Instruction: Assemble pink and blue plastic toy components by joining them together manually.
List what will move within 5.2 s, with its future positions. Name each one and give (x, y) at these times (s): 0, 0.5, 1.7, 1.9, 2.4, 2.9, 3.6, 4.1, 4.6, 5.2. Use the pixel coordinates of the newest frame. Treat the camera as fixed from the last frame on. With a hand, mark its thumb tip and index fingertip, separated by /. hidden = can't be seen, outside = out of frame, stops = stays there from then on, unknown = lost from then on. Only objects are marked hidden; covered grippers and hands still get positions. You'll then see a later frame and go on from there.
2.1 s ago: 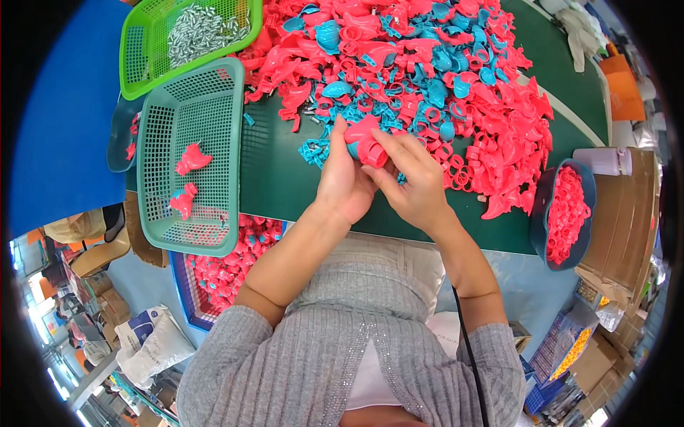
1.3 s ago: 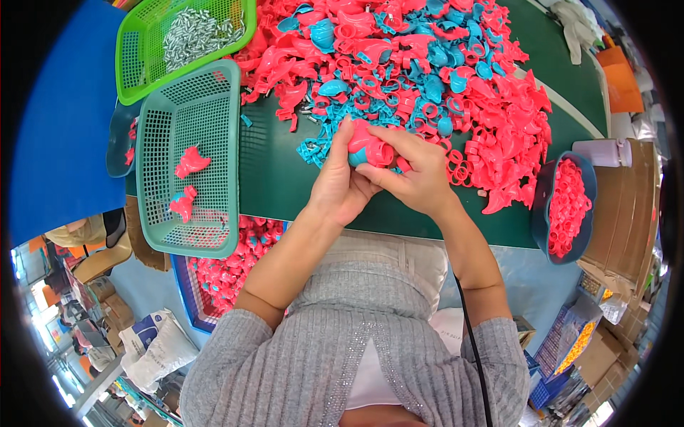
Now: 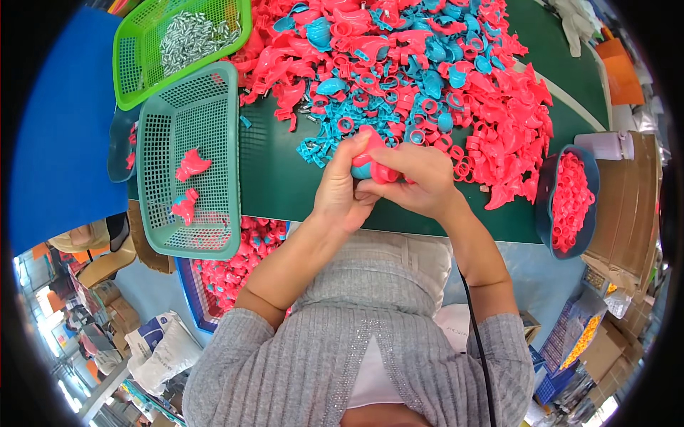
pink and blue toy body: (370, 157) (366, 149) (363, 141) (235, 126) (204, 107) stops
pink toy half with metal pin: hidden hidden hidden hidden hidden hidden (319, 135) (307, 130) (338, 160) (359, 156)
left hand: (358, 131)/(369, 147) (363, 135)/(355, 131) (368, 141)/(351, 124) (218, 144)/(253, 107) (321, 126)/(306, 114) (299, 78)/(292, 60) (332, 154)/(328, 141) (328, 127)/(296, 94) (344, 162)/(335, 147) (369, 156)/(368, 148)
right hand: (367, 192)/(375, 154) (422, 125)/(399, 113) (401, 111)/(377, 100) (381, 78)/(389, 71) (415, 60)/(429, 60) (466, 93)/(476, 93) (338, 84)/(328, 69) (315, 110)/(303, 97) (375, 156)/(377, 146) (385, 150)/(385, 140)

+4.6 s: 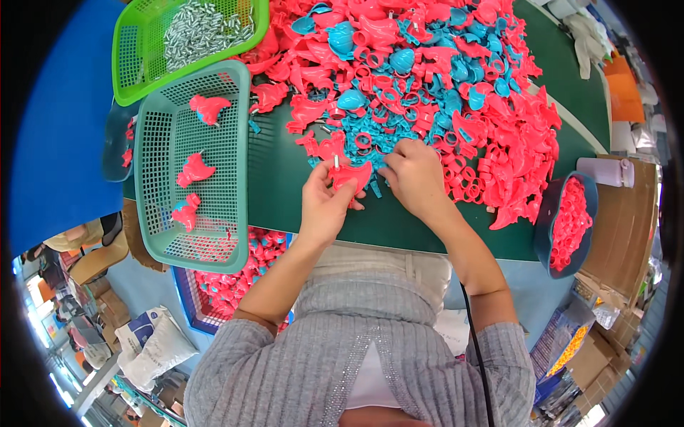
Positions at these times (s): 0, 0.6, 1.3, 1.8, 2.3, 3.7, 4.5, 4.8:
pink toy half with metal pin: (349, 176) (373, 175) (385, 185) (370, 173) (362, 165) (384, 186) (377, 181) (366, 162)
left hand: (356, 179)/(346, 162) (383, 176)/(382, 166) (390, 187)/(390, 178) (378, 177)/(375, 161) (371, 168)/(368, 155) (398, 189)/(399, 183) (387, 183)/(387, 174) (377, 165)/(377, 155)
right hand: (386, 172)/(388, 162) (400, 171)/(402, 162) (398, 183)/(396, 174) (450, 126)/(448, 115) (434, 144)/(424, 126) (398, 183)/(399, 175) (399, 166)/(406, 139) (409, 139)/(427, 108)

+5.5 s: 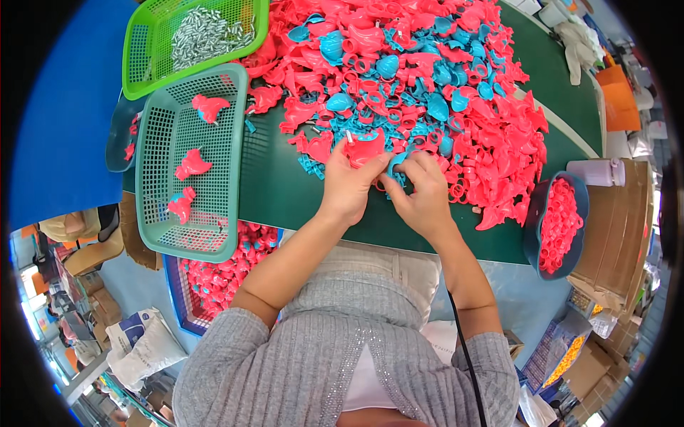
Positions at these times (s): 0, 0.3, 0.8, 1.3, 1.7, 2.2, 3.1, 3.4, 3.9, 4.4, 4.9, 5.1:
pink toy half with metal pin: (364, 148) (368, 152) (371, 156) (384, 154) (386, 156) (386, 158) (382, 143) (377, 141) (382, 157) (379, 161) (384, 164) (385, 167)
blue ribbed belly shell: (397, 167) (397, 171) (381, 160) (373, 162) (373, 167) (371, 165) (369, 148) (362, 150) (367, 166) (368, 168) (372, 173) (372, 174)
pink toy half shell: hidden hidden hidden hidden hidden hidden (420, 151) (396, 162) (392, 159) (387, 160) (390, 164) (391, 166)
left hand: (385, 154)/(373, 138) (389, 157)/(376, 140) (340, 138)/(384, 135) (346, 142)/(380, 136) (352, 145)/(380, 138) (347, 147)/(382, 143) (348, 132)/(391, 129) (339, 133)/(380, 122) (341, 136)/(386, 132) (340, 138)/(389, 135) (346, 141)/(394, 137) (346, 143)/(393, 139)
right hand: (389, 179)/(399, 172) (395, 169)/(399, 171) (389, 179)/(390, 172) (385, 178)/(387, 171) (385, 183)/(386, 178) (390, 178)/(394, 164) (433, 144)/(432, 127) (401, 185)/(409, 132) (390, 187)/(410, 127) (384, 192)/(401, 127) (390, 192)/(405, 127) (390, 194)/(404, 128)

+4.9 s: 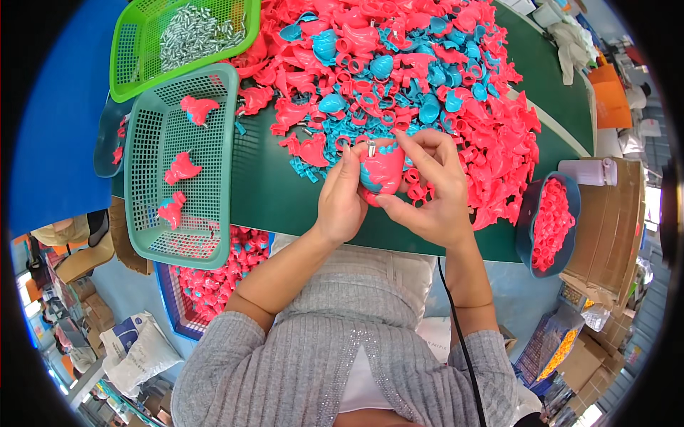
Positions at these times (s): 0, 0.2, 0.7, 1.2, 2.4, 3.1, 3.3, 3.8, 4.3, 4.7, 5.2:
pink toy half with metal pin: (379, 169) (381, 171) (378, 175) (383, 183) (360, 177) (336, 119) (342, 118) (331, 128) (173, 156) (200, 158) (200, 158)
blue ribbed belly shell: (369, 178) (369, 180) (359, 182) (364, 190) (349, 182) (331, 138) (339, 139) (332, 150) (179, 165) (203, 162) (203, 162)
pink toy half shell: (386, 169) (387, 170) (386, 176) (391, 185) (363, 177) (336, 117) (343, 116) (331, 127) (170, 154) (200, 154) (200, 154)
pink plastic ring: hidden hidden hidden hidden hidden (360, 142) (368, 141) (350, 145) (170, 150) hidden hidden
left hand: (341, 146)/(389, 141) (341, 148)/(389, 142) (386, 183)/(388, 149) (390, 198)/(385, 148) (362, 176)/(357, 163) (305, 115)/(343, 112) (312, 116)/(353, 110) (307, 135)/(349, 125) (155, 181)/(175, 123) (295, 150)/(273, 120) (336, 170)/(316, 143)
right hand: (385, 196)/(402, 131) (386, 198)/(401, 132) (394, 188)/(407, 135) (407, 160)/(404, 143) (381, 153)/(381, 155) (359, 153)/(363, 124) (366, 156)/(381, 121) (353, 160)/(358, 139) (315, 209)/(303, 181) (358, 158)/(352, 146) (344, 229)/(348, 214)

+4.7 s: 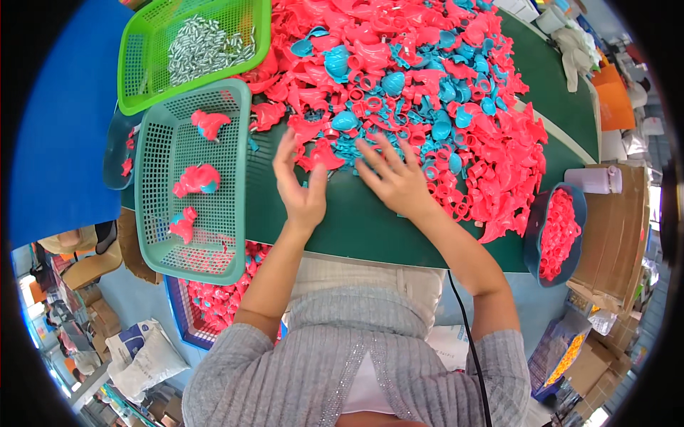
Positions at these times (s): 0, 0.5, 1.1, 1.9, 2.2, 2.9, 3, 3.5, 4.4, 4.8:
pink toy half with metal pin: hidden hidden hidden hidden hidden hidden hidden hidden (378, 120) (400, 180)
left hand: (310, 170)/(286, 138) (349, 187)/(329, 161) (333, 254)/(349, 247) (357, 278)/(379, 278) (349, 275)/(371, 278) (312, 159)/(324, 117) (330, 113)/(338, 64) (367, 44)/(365, 34) (358, 119)/(356, 109) (382, 205)/(400, 195)
right hand: (370, 174)/(364, 163) (359, 246)/(363, 232) (285, 419)/(284, 411) (283, 424)/(274, 415) (271, 423)/(262, 413) (336, 276)/(334, 270) (361, 249)/(363, 244) (371, 227)/(376, 226) (370, 229)/(372, 223) (413, 188)/(410, 167)

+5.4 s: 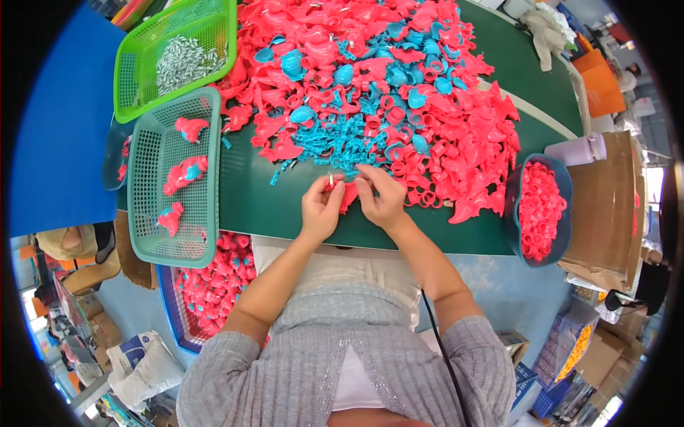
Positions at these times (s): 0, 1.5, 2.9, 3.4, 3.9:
pink toy half with metal pin: (345, 194) (350, 196) (348, 179) (349, 196) (343, 199)
small blue toothed strip: hidden hidden (368, 160) (358, 182) (350, 186)
left hand: (341, 185)/(343, 177) (346, 190)/(348, 183) (350, 174)/(350, 166) (357, 191)/(362, 178) (349, 202)/(355, 185)
right hand: (360, 178)/(359, 169) (418, 110)/(424, 104) (369, 171)/(372, 157) (365, 190)/(363, 182) (364, 197)/(355, 187)

